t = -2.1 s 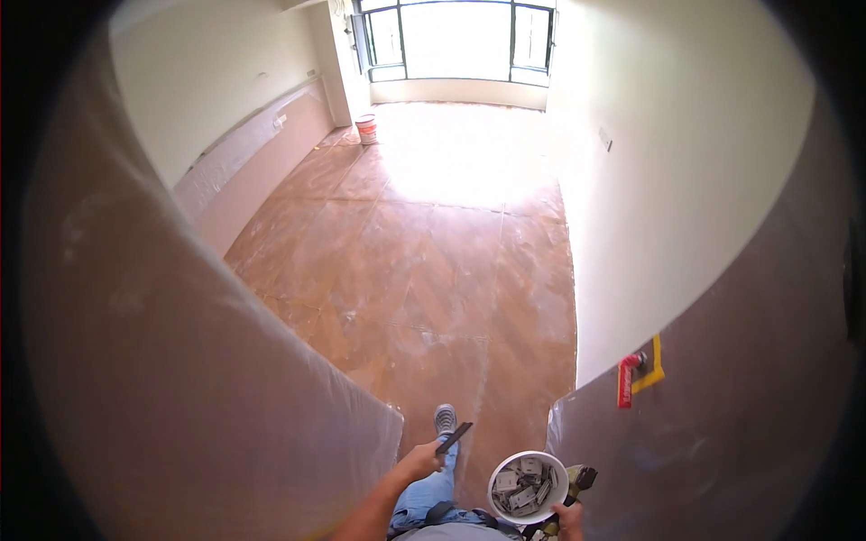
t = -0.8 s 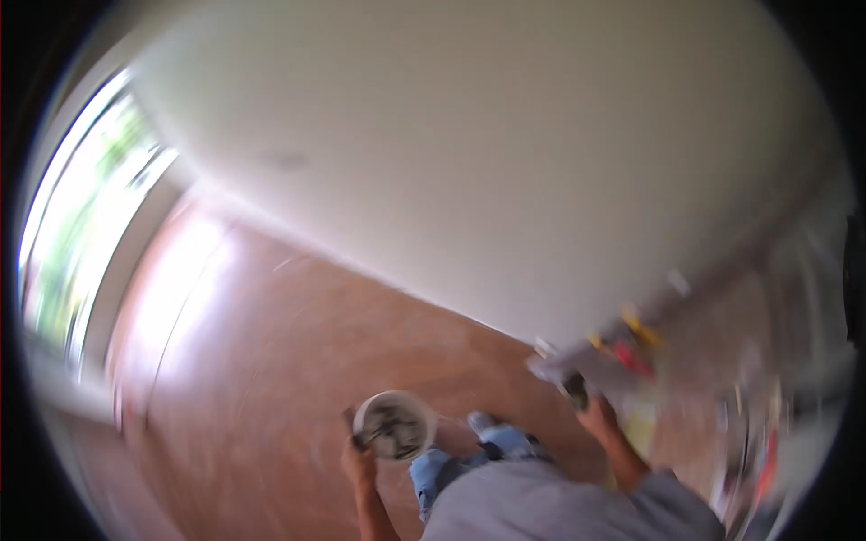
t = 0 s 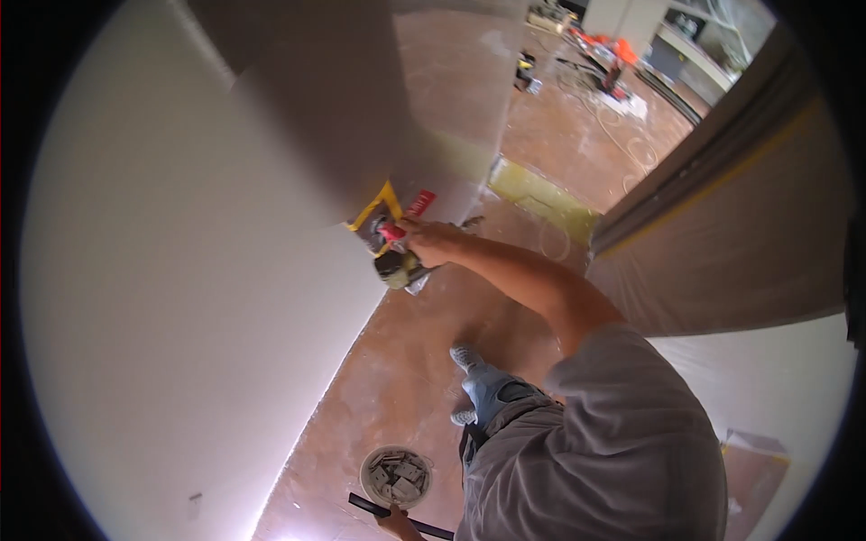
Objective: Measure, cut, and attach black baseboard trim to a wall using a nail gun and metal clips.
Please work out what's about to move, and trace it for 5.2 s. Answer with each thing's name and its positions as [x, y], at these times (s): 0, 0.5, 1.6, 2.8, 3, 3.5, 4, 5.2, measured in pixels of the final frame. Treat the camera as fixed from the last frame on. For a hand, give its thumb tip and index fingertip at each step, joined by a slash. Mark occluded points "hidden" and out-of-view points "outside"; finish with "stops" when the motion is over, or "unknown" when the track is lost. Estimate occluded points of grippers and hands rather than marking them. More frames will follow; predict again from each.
black baseboard trim strip: [399, 519] [366, 503] [342, 456] hidden hidden hidden [350, 361] [382, 367]
white bucket of clips: [396, 477] [384, 470] [380, 447] [392, 340] [388, 343] [378, 349] [370, 354] [389, 356]
yellow pneumatic nail gun: [410, 264] [411, 267] [582, 285] [501, 264] [489, 248] [470, 239] [457, 247] [459, 246]
plastic-covered brown door: [386, 101] [386, 100] [625, 114] [447, 228] stops
left hand: [392, 504]/[381, 504] [372, 496]/[359, 492] [366, 456]/[353, 455] [378, 368]/[369, 371] [375, 345]/[367, 347] [372, 335]/[366, 337] [358, 360]/[353, 362] [373, 353]/[376, 357]
right hand: [419, 256]/[412, 249] [422, 263]/[416, 253] [582, 297]/[585, 273] [495, 273]/[501, 274] [486, 255]/[491, 251] [472, 244]/[473, 245] [461, 249]/[461, 250] [445, 246]/[444, 243]

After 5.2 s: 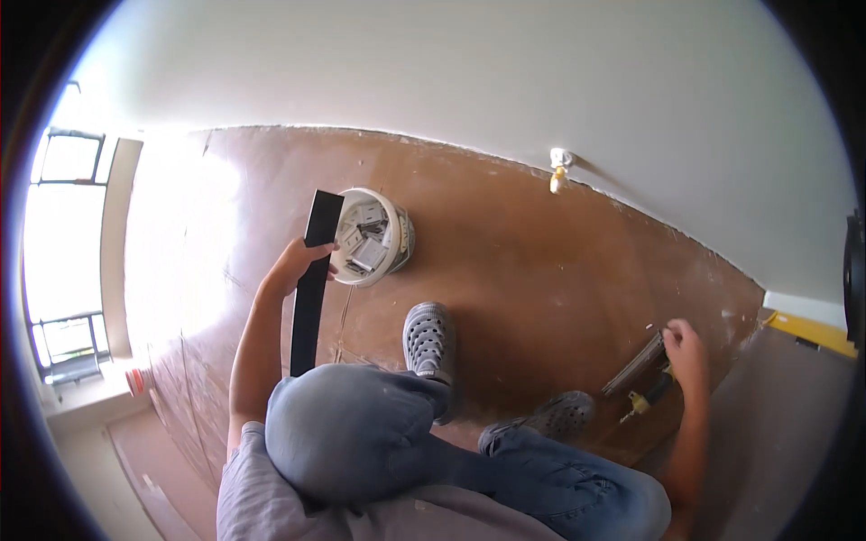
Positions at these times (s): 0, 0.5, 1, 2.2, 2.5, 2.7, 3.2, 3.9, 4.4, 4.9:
black baseboard trim strip: [311, 281] [330, 316] [319, 340] [589, 269] [571, 253] [568, 259] [576, 264] [561, 269] [562, 287] [630, 256]
metal mounting clip: hidden hidden hidden [698, 277] [671, 275] [659, 285] [661, 283] [658, 286] [652, 306] [717, 291]
left hand: [335, 244]/[338, 250] [345, 279]/[349, 289] [329, 304]/[336, 312] [577, 277]/[586, 263] [567, 265]/[571, 251] [563, 269]/[567, 254] [573, 272]/[575, 258] [570, 280]/[579, 264] [559, 296]/[566, 285] [599, 253]/[608, 236]
right hand: [666, 334]/[670, 326] [357, 240]/[357, 236] [356, 240]/[353, 230] [672, 273]/[657, 274] [651, 277]/[630, 275] [638, 281]/[617, 275] [643, 283]/[620, 270] [623, 286]/[613, 275] [599, 299]/[603, 285] [685, 278]/[692, 267]

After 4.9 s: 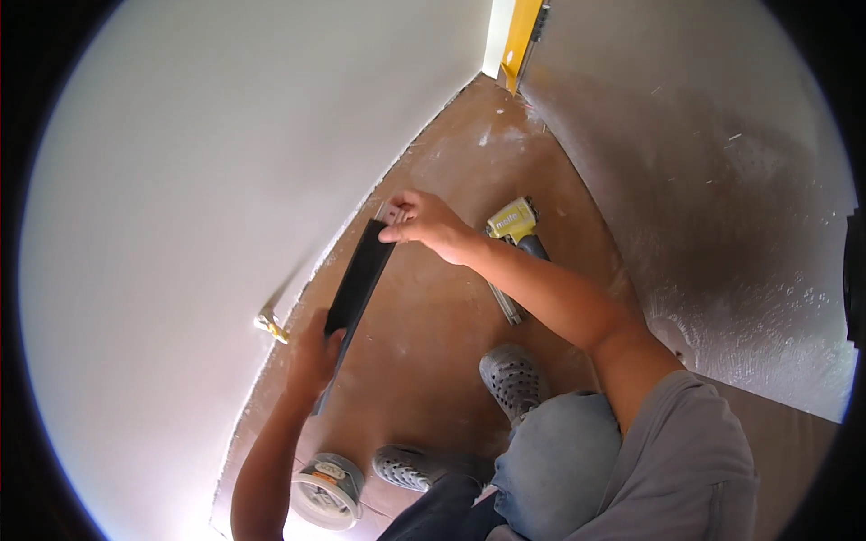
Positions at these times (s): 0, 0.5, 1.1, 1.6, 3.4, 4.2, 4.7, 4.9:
black baseboard trim strip: [350, 300] [371, 215] [347, 219] [354, 215] [342, 257] [364, 249] [357, 248] [351, 249]
yellow pneumatic nail gun: [516, 241] [516, 241] [516, 241] [516, 241] [511, 270] [473, 217] stops
metal mounting clip: [391, 214] [429, 165] [400, 169] stops
left hand: [344, 328]/[333, 311] [353, 234]/[354, 223] [352, 244]/[350, 239] [332, 228]/[346, 238] [324, 281]/[335, 290] [369, 248]/[370, 268] [362, 226]/[362, 236] [357, 226]/[356, 234]
right hand: [386, 239]/[385, 219] [408, 180]/[418, 167] [373, 204]/[387, 168] [384, 204]/[389, 170] [505, 272]/[489, 271] [465, 215]/[448, 211] stops

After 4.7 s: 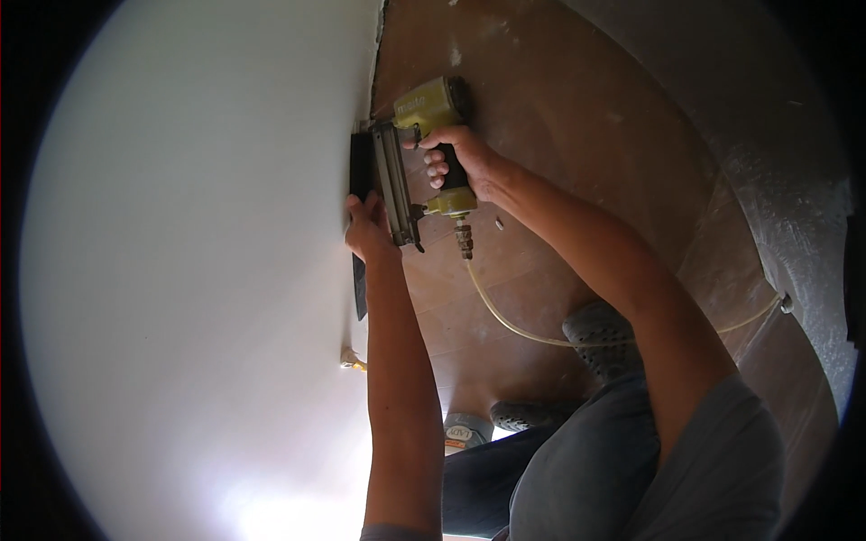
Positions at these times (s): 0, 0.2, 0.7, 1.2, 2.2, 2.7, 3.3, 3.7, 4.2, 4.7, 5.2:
black baseboard trim strip: [359, 216] [357, 218] [358, 218] [356, 222] [356, 222] [340, 211] [328, 203] [332, 213] [317, 261] stops
yellow pneumatic nail gun: [429, 146] [424, 147] [424, 147] [422, 148] [421, 147] [438, 150] [456, 157] [453, 158] [404, 133] stops
left hand: [347, 198]/[363, 198] [345, 199]/[359, 198] [349, 199]/[369, 196] [348, 201]/[361, 198] [345, 199]/[362, 197] [346, 212]/[359, 214] [350, 258]/[333, 261] [344, 274]/[339, 277] [356, 208]/[368, 199] [373, 182]/[369, 173] [371, 183]/[366, 174]
right hand: [423, 143]/[413, 148] [423, 146]/[407, 149] [423, 145]/[402, 150] [420, 144]/[402, 151] [419, 144]/[403, 148] [436, 145]/[421, 147] [451, 148]/[436, 149] [447, 148]/[434, 150] [397, 124]/[384, 128] [389, 132]/[388, 134] [389, 132]/[387, 133]

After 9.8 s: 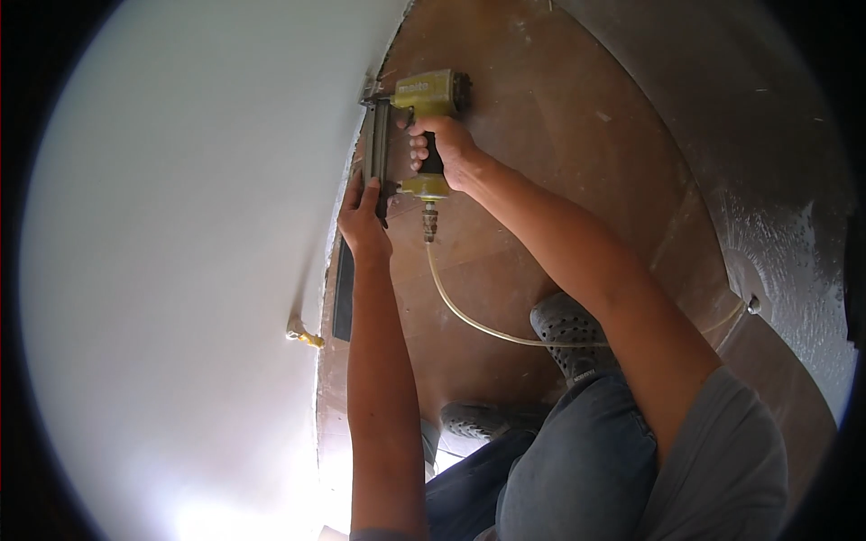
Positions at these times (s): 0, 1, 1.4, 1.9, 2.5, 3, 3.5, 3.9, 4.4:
yellow pneumatic nail gun: [417, 135] [440, 148] [422, 129] [420, 126] [440, 128] [447, 128] [433, 97] stops
left hand: [374, 181]/[364, 170] [392, 188]/[381, 175] [375, 171]/[366, 160] [373, 169]/[363, 157] [391, 176]/[382, 164] [371, 160]/[418, 139] [399, 115]/[400, 132] [395, 113]/[401, 131] [392, 113]/[399, 132]
right hand: [412, 130]/[402, 127] [434, 140]/[425, 136] [415, 121]/[408, 119] [416, 119]/[406, 117] [433, 121]/[428, 118] [474, 141]/[442, 116] [456, 106]/[428, 88] stops

